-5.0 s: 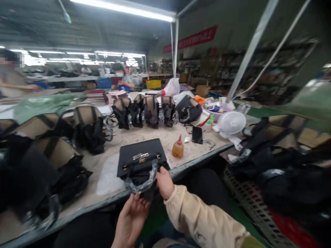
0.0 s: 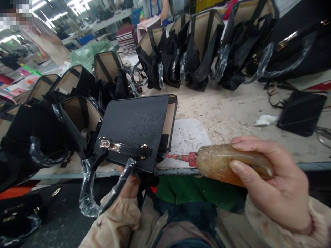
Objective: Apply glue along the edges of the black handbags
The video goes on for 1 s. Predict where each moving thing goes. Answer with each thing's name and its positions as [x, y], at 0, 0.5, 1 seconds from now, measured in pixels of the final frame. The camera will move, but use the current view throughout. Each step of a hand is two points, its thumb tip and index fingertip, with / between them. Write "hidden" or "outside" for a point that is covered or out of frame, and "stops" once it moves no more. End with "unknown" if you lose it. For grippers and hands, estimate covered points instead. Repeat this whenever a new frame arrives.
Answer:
amber glue bottle with red nozzle: [230, 164] [224, 161] [224, 160]
right hand: [231, 161]/[237, 149] [225, 156]/[230, 147] [224, 155]/[228, 146]

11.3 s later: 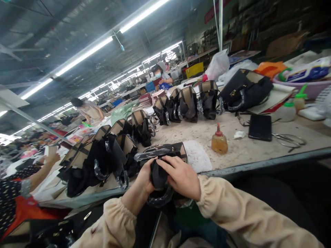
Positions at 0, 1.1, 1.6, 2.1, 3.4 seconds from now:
black handbag with gold clasp: [163, 162] [168, 156] [163, 156] [160, 156] [155, 152]
amber glue bottle with red nozzle: [219, 143] [219, 143] [219, 143] [220, 143] [198, 137]
right hand: [167, 176]/[156, 162] [167, 152]/[160, 147] [231, 137]/[246, 120] [215, 149]/[222, 141] [201, 146]/[196, 140]

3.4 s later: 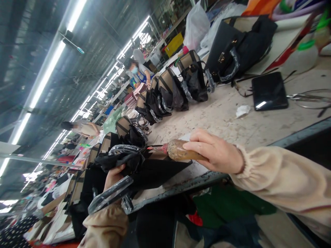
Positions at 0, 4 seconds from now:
amber glue bottle with red nozzle: [182, 150] [200, 140]
right hand: [192, 155]/[183, 150] [206, 145]/[198, 140]

